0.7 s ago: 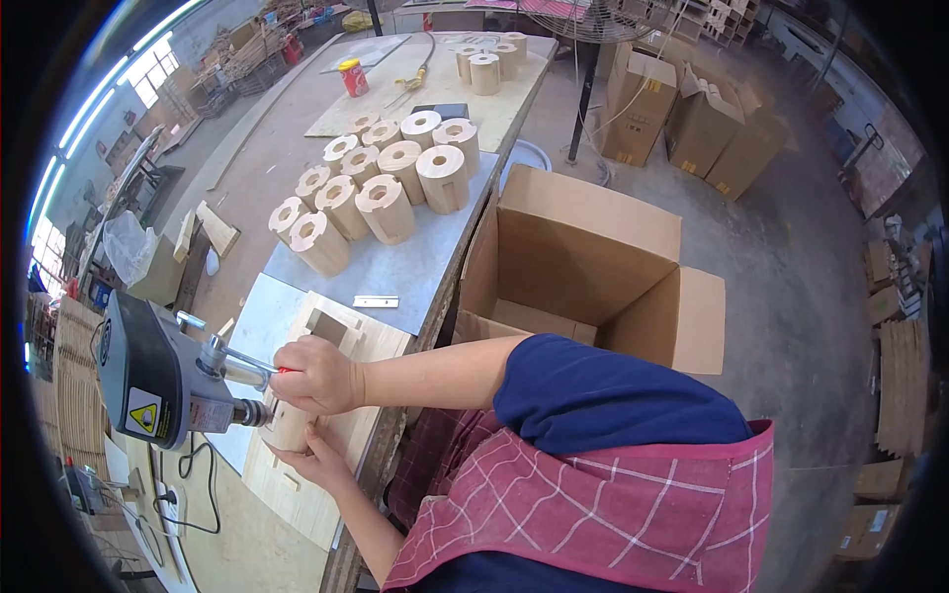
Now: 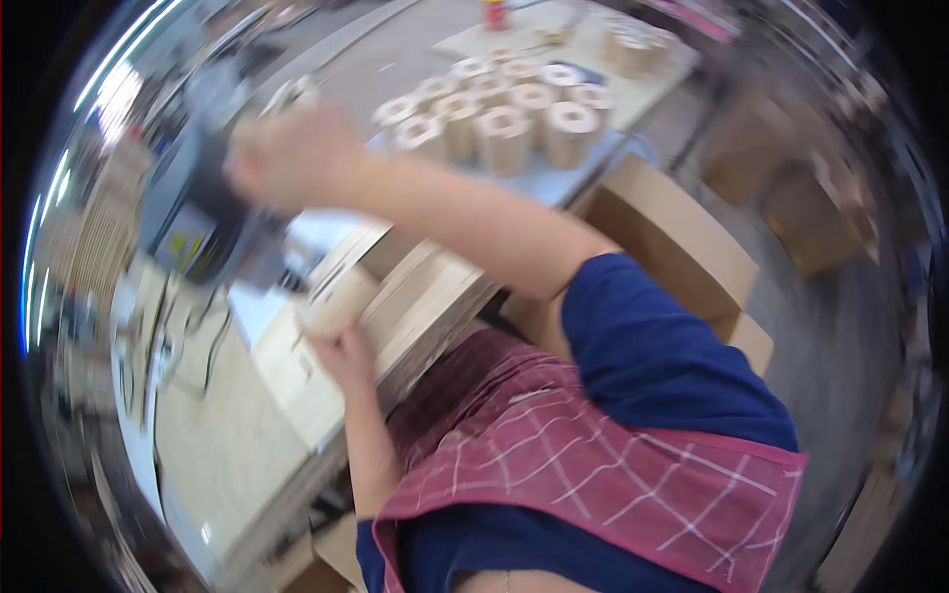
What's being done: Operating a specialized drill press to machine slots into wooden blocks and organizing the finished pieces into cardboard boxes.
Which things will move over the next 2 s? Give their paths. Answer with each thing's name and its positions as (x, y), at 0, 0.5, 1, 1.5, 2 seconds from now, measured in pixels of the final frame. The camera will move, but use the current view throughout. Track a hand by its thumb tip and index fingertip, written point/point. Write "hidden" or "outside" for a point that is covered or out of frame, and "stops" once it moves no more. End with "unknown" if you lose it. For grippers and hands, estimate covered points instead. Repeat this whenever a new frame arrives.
slotted wooden cylinder block: (338, 301) (348, 290) (351, 314) (287, 436) (295, 522)
left hand: (346, 321)/(300, 314) (359, 312)/(302, 306) (366, 353)/(304, 327) (317, 463)/(263, 463) (298, 554)/(302, 549)
right hand: (241, 174)/(260, 161) (284, 142)/(283, 109) (415, 254)/(397, 238) (444, 237)/(427, 222) (444, 216)/(428, 200)

